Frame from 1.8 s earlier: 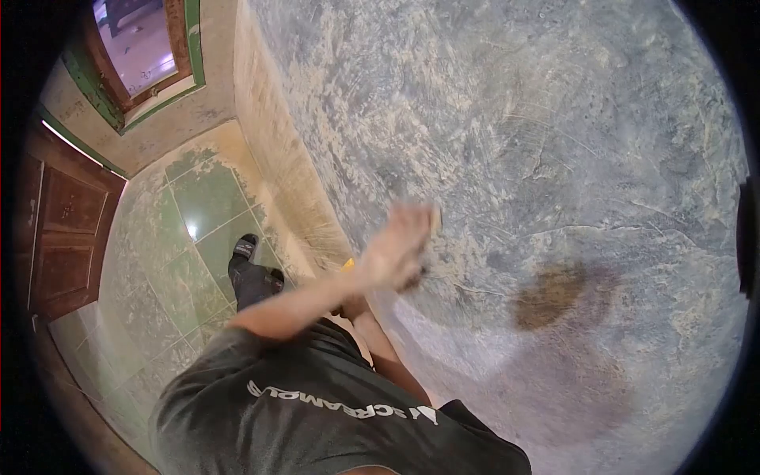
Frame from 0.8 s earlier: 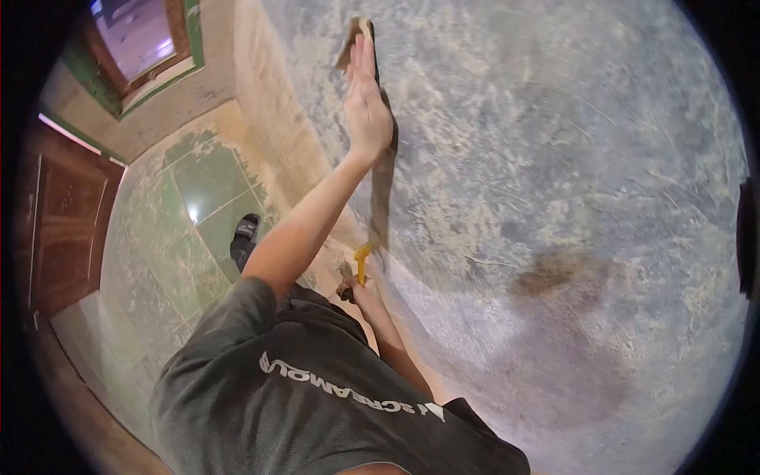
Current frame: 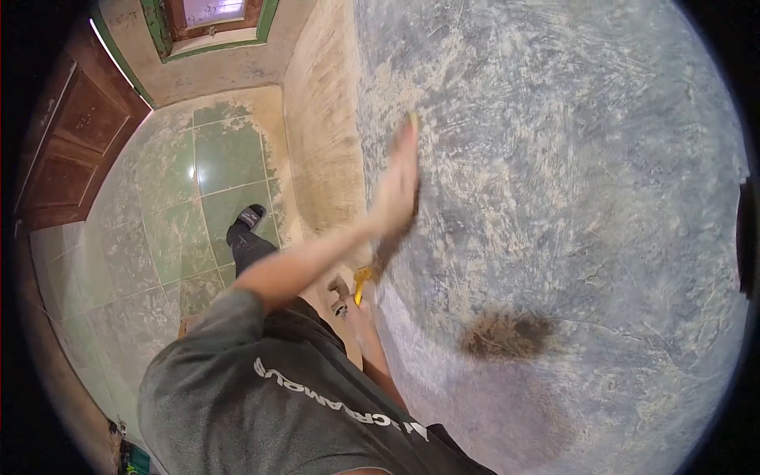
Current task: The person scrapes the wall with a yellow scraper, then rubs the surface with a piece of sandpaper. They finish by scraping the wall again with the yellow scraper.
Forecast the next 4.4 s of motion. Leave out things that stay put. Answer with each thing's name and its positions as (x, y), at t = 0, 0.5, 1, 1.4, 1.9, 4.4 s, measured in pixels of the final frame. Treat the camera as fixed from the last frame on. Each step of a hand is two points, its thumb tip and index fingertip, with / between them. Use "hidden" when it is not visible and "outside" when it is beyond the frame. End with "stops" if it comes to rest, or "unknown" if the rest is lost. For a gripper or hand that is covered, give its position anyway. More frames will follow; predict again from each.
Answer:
folded piece of sandpaper: (407, 128) (394, 59) (415, 87) (424, 86) (426, 100) (434, 115)
yellow scraper with grey rag: (361, 283) (365, 260) (363, 237) (365, 238) (356, 249) (353, 192)
left hand: (411, 163)/(411, 125) (414, 87)/(399, 64) (417, 131)/(421, 99) (421, 122)/(429, 94) (427, 139)/(432, 105) (447, 157)/(439, 112)
right hand: (340, 299)/(346, 289) (350, 273)/(344, 273) (348, 252)/(343, 255) (348, 252)/(342, 258) (333, 260)/(328, 266) (337, 216)/(345, 202)

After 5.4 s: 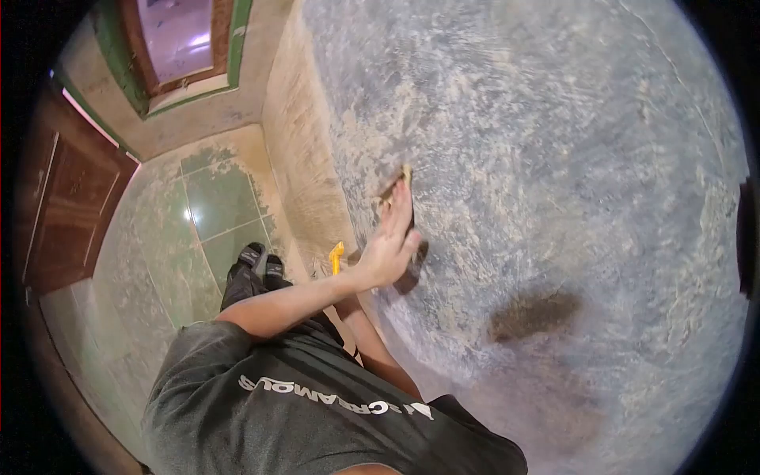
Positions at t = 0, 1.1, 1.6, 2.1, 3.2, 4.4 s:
folded piece of sandpaper: (398, 183) (376, 157) (376, 157) (382, 149) (373, 204) (311, 307)
yellow scraper with grey rag: (336, 256) (339, 285) (335, 272) (340, 274) (349, 276) (368, 236)
left hand: (405, 218)/(398, 177) (392, 199)/(385, 167) (385, 168)/(366, 148) (385, 153)/(355, 155) (370, 189)/(371, 181) (316, 295)/(323, 263)
right hand: (323, 272)/(323, 279) (326, 286)/(329, 289) (325, 285)/(327, 292) (331, 287)/(333, 293) (336, 279)/(337, 282) (349, 255)/(349, 258)

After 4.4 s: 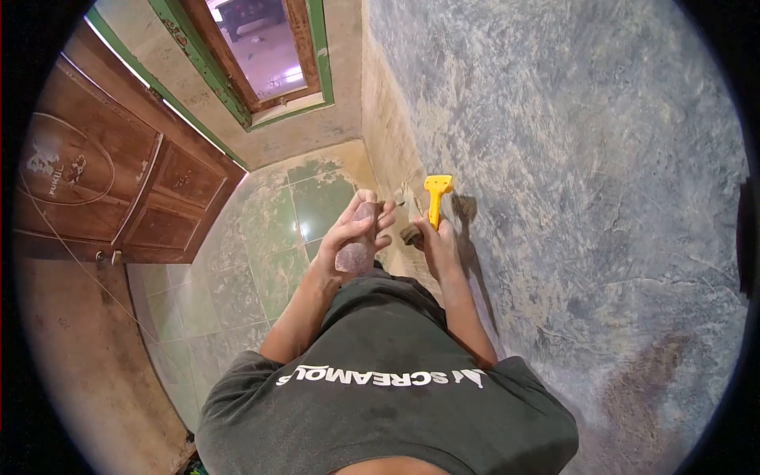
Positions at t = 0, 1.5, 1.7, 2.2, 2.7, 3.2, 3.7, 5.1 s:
folded piece of sandpaper: (359, 235) (425, 149) (445, 126) (441, 136) (439, 125) (434, 131) (427, 121) (425, 112)
yellow scraper with grey rag: (436, 198) (442, 219) (443, 227) (442, 245) (441, 241) (441, 247) (438, 251) (437, 235)
left hand: (360, 217)/(376, 198) (435, 151)/(435, 140) (447, 135)/(451, 120) (446, 158)/(455, 128) (443, 156)/(449, 121) (449, 158)/(447, 127) (455, 153)/(446, 126) (452, 143)/(444, 117)
right hand: (417, 215)/(418, 220) (424, 240)/(424, 244) (430, 242)/(426, 246) (427, 246)/(429, 252) (425, 239)/(428, 244) (424, 243)/(426, 245) (422, 250)/(426, 244) (422, 244)/(426, 242)

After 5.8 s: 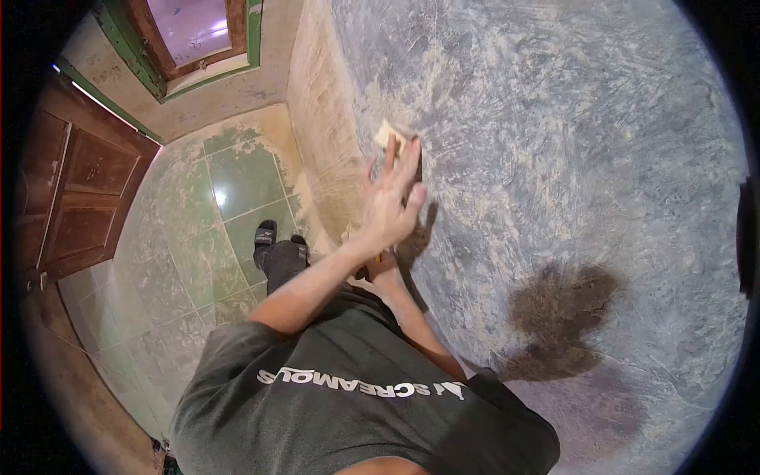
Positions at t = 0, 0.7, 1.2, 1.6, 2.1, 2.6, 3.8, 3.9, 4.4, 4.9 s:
folded piece of sandpaper: (393, 137) (389, 119) (396, 136) (399, 118) (403, 137) (405, 137) (407, 142) (407, 140) (403, 144) (424, 174)
yellow scraper with grey rag: (380, 256) (374, 254) (378, 259) (373, 255) (370, 265) (375, 264) (379, 270) (377, 269) (371, 238) (374, 248)
left hand: (422, 187)/(412, 145) (424, 169)/(413, 129) (422, 175)/(416, 137) (432, 171)/(425, 131) (435, 194)/(430, 153) (432, 196)/(426, 151) (439, 200)/(428, 152) (438, 203)/(429, 155) (440, 217)/(433, 168) (447, 232)/(451, 180)
right hand: (357, 253)/(358, 247) (357, 263)/(362, 260) (365, 264)/(365, 262) (358, 264)/(361, 265) (356, 264)/(363, 263) (360, 266)/(366, 265) (363, 266)/(366, 265) (360, 267)/(363, 267) (361, 266)/(364, 262) (358, 258)/(365, 249)

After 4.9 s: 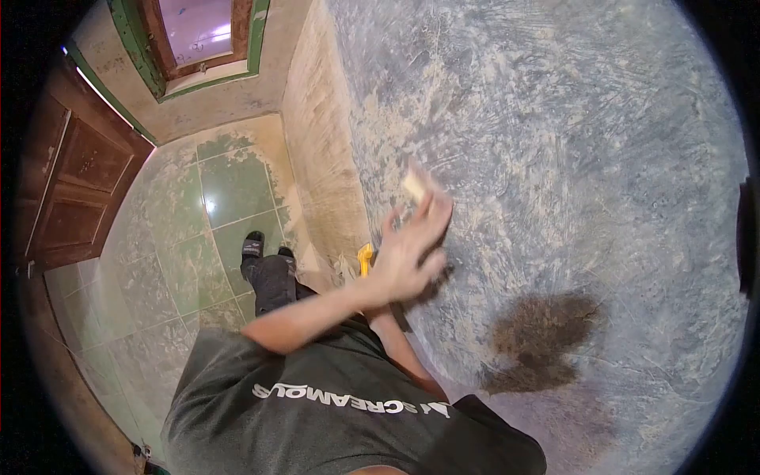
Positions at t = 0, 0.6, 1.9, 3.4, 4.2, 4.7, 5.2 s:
folded piece of sandpaper: (419, 185) (446, 185) (512, 88) outside (644, 10) (634, 46) (481, 48)
yellow scraper with grey rag: (365, 260) (367, 271) (359, 239) (347, 273) (340, 278) (336, 254) (456, 223)
left hand: (440, 243)/(445, 192) (437, 250)/(453, 201) (495, 160)/(516, 118) outside (641, 106)/(651, 49) (613, 91)/(641, 74) (485, 52)/(499, 55)
right hand: (348, 269)/(355, 261) (356, 270)/(359, 269) (337, 243)/(328, 251) (325, 272)/(317, 278) (320, 280)/(313, 285) (315, 261)/(309, 265) (403, 251)/(405, 226)

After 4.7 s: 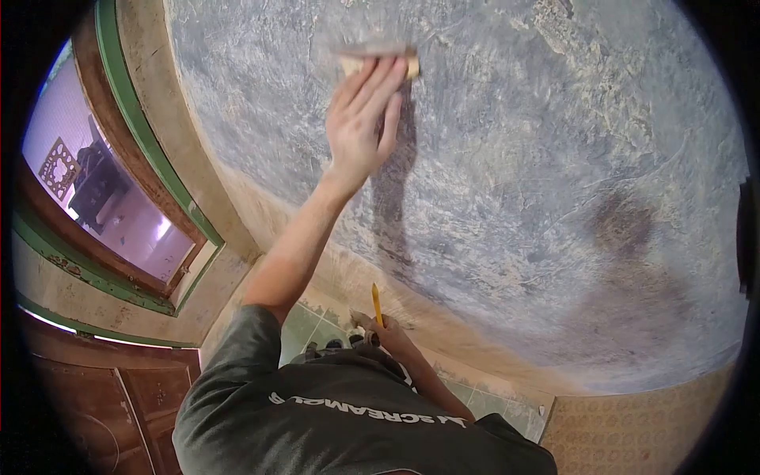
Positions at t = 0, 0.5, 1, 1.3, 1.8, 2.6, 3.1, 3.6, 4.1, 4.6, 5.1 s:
folded piece of sandpaper: (380, 61) (327, 161) (365, 212) (360, 208) (355, 204) (358, 205) (346, 169) (370, 191) (341, 156) (328, 332) (340, 352)
yellow scraper with grey rag: (378, 306) (403, 237) (390, 164) (384, 165) (382, 162) (387, 158) (381, 127) (399, 141) (378, 111) (355, 294) (365, 305)
left hand: (396, 102)/(398, 71) (330, 161)/(337, 153) (389, 215)/(384, 164) (379, 205)/(380, 162) (372, 193)/(375, 152) (374, 190)/(377, 150) (364, 160)/(372, 125) (379, 174)/(385, 134) (342, 143)/(356, 116) (332, 320)/(335, 310) (357, 345)/(354, 339)
right hand: (369, 321)/(369, 327) (391, 274)/(383, 262) (383, 207)/(376, 202) (374, 205)/(367, 201) (367, 198)/(362, 197) (374, 192)/(368, 194) (363, 164)/(353, 171) (387, 174)/(379, 184) (353, 144)/(345, 157) (353, 310)/(351, 313) (364, 330)/(360, 332)

